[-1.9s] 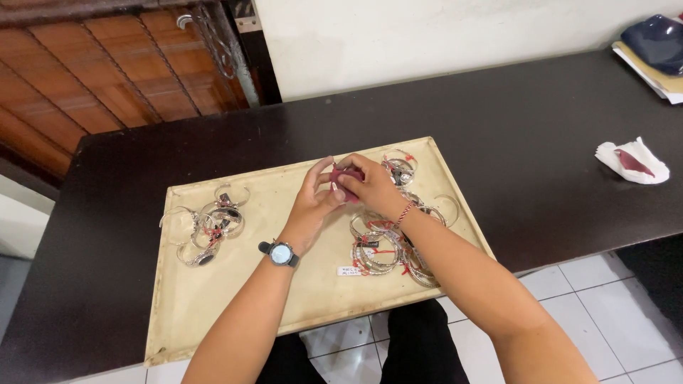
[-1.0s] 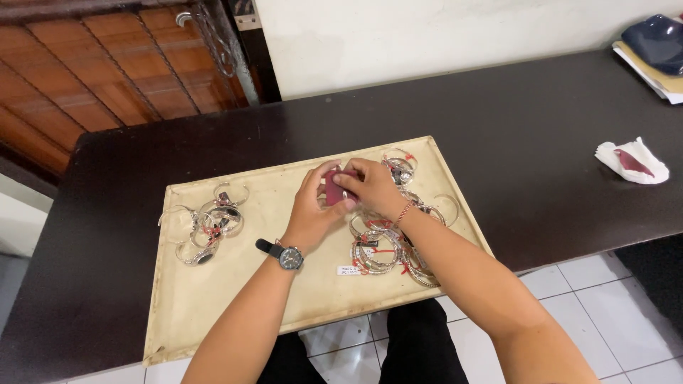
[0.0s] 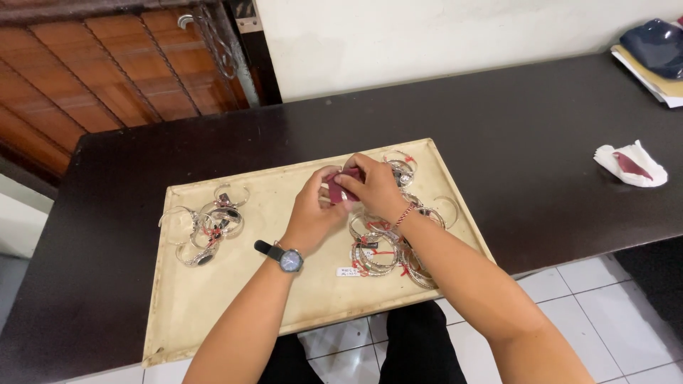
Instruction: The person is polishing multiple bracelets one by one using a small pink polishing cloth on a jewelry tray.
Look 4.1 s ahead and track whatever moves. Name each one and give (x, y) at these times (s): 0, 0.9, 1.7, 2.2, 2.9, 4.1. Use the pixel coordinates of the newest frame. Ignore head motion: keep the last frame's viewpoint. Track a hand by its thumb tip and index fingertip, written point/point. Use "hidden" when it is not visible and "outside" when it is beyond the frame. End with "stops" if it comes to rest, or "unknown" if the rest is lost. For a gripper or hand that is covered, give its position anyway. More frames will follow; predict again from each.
small pink polishing cloth: (341, 187) (347, 184) (349, 183) (341, 185) (334, 198) (334, 196)
left hand: (356, 202)/(340, 168) (339, 189)/(333, 168) (338, 184)/(340, 176) (321, 180)/(337, 177) (355, 208)/(338, 163) (351, 207)/(338, 164)
right hand: (339, 179)/(344, 172) (338, 178)/(343, 173) (339, 175)/(344, 169) (337, 179)/(341, 169) (331, 200)/(341, 196) (331, 197)/(337, 196)

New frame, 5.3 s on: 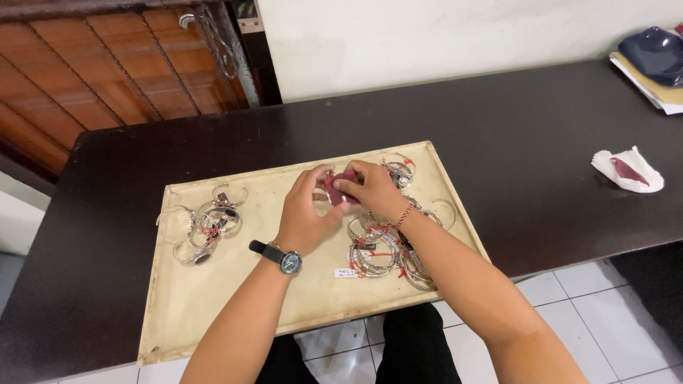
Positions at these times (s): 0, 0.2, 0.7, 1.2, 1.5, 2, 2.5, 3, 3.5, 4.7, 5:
left hand: (351, 206)/(334, 166) (354, 207)/(334, 163) (342, 197)/(332, 168) (331, 188)/(337, 174) (351, 206)/(333, 164) (350, 206)/(336, 167) (324, 182)/(339, 186) (346, 210)/(336, 164) (345, 210)/(340, 166) (341, 209)/(334, 165) (336, 204)/(335, 167)
right hand: (337, 184)/(344, 182) (333, 195)/(337, 198) (337, 180)/(344, 177) (338, 180)/(346, 174) (338, 185)/(346, 186) (338, 183)/(347, 183) (338, 178)/(346, 175) (334, 195)/(343, 197) (333, 197)/(340, 203) (339, 189)/(343, 193) (341, 177)/(351, 177)

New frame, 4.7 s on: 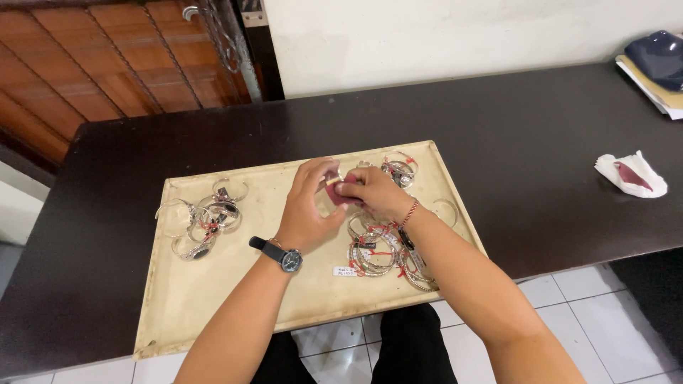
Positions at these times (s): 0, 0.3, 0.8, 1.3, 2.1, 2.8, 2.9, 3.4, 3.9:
small pink polishing cloth: (340, 193) (346, 182) (341, 187) (342, 185) (344, 183) (346, 184) (349, 182) (349, 185) (369, 170)
plain silver cuff bracelet: (334, 187) (338, 185) (339, 183) (338, 180) (329, 176) (325, 183) (327, 184) (326, 185) (275, 160)
left hand: (341, 207)/(335, 162) (337, 202)/(336, 164) (345, 207)/(337, 160) (345, 204)/(336, 157) (336, 202)/(331, 156) (324, 199)/(328, 155) (325, 198)/(330, 157) (333, 203)/(331, 159) (289, 176)/(270, 134)
right hand: (340, 187)/(344, 191) (342, 174)/(352, 175) (340, 177)/(342, 182) (342, 169)/(344, 179) (347, 168)/(350, 182) (348, 170)/(353, 179) (349, 168)/(358, 176) (346, 174)/(354, 179) (363, 162)/(373, 170)

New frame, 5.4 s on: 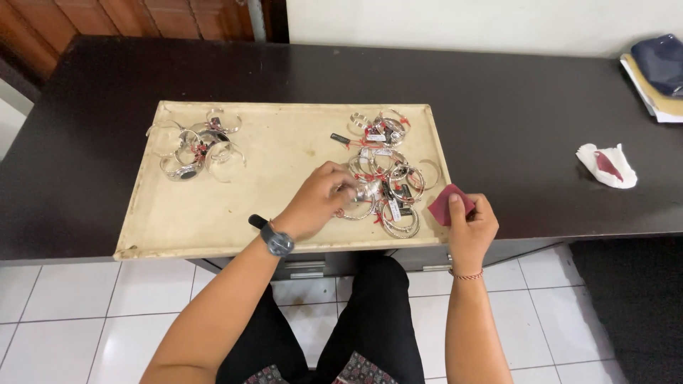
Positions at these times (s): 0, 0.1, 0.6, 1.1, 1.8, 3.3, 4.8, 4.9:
small pink polishing cloth: (448, 205) (449, 204) (382, 229) (350, 219) (373, 197) (335, 155) (336, 144) (337, 142)
silver bracelet with green stone: (362, 192) (353, 178) (316, 139) (371, 139) (337, 131) (322, 137) stops
silver bangle with white tag and red string: (355, 202) (355, 202) (355, 202) (357, 187) (384, 169) (369, 184) stops
left hand: (354, 193)/(357, 187) (343, 175)/(353, 170) (307, 128)/(327, 133) (379, 146)/(375, 143) (332, 122)/(335, 128) (321, 129)/(324, 145) (330, 131)/(317, 147) (328, 129)/(316, 145)
right hand: (456, 196)/(456, 208) (458, 196)/(457, 208) (375, 223)/(380, 223) (342, 211)/(346, 202) (369, 188)/(376, 182) (332, 157)/(341, 157) (339, 141)/(337, 147) (339, 138)/(335, 139)

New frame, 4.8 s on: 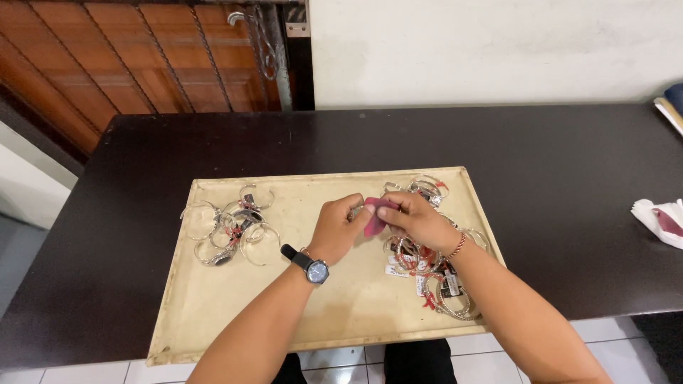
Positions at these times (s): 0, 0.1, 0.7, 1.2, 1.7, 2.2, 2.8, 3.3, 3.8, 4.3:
left hand: (371, 206)/(358, 223) (369, 204)/(357, 221) (366, 197)/(358, 220) (362, 195)/(362, 224) (357, 195)/(358, 220) (347, 188)/(350, 213) (337, 183)/(346, 198) (339, 181)/(347, 200) (347, 188)/(352, 206) (353, 188)/(355, 206)
right hand: (379, 213)/(376, 218) (379, 210)/(374, 210) (371, 214)/(374, 214) (373, 222)/(376, 231) (368, 214)/(371, 224) (361, 211)/(363, 219) (366, 207)/(369, 212) stops

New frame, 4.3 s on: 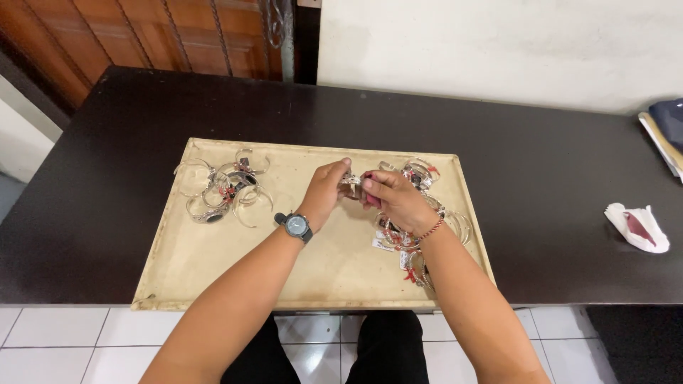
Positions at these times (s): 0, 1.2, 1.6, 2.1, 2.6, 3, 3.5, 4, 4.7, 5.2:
small pink polishing cloth: (370, 192) (353, 179) (364, 180) (380, 171) (369, 178) (380, 168) (367, 180) (369, 182) (359, 199) (363, 192)
left hand: (351, 159)/(351, 178) (348, 165)/(348, 188) (357, 174)/(352, 191) (349, 162)/(344, 186) (349, 166)/(349, 186) (340, 166)/(342, 183) (356, 171)/(357, 187) (349, 158)/(353, 177) (356, 171)/(364, 180) (351, 164)/(352, 185)
right hand: (362, 182)/(362, 190) (365, 178)/(358, 175) (362, 177)/(365, 174) (376, 170)/(383, 160) (374, 170)/(376, 167) (389, 164)/(393, 158) (368, 178)/(368, 165) (363, 179)/(364, 186) (354, 193)/(357, 200) (361, 185)/(363, 194)

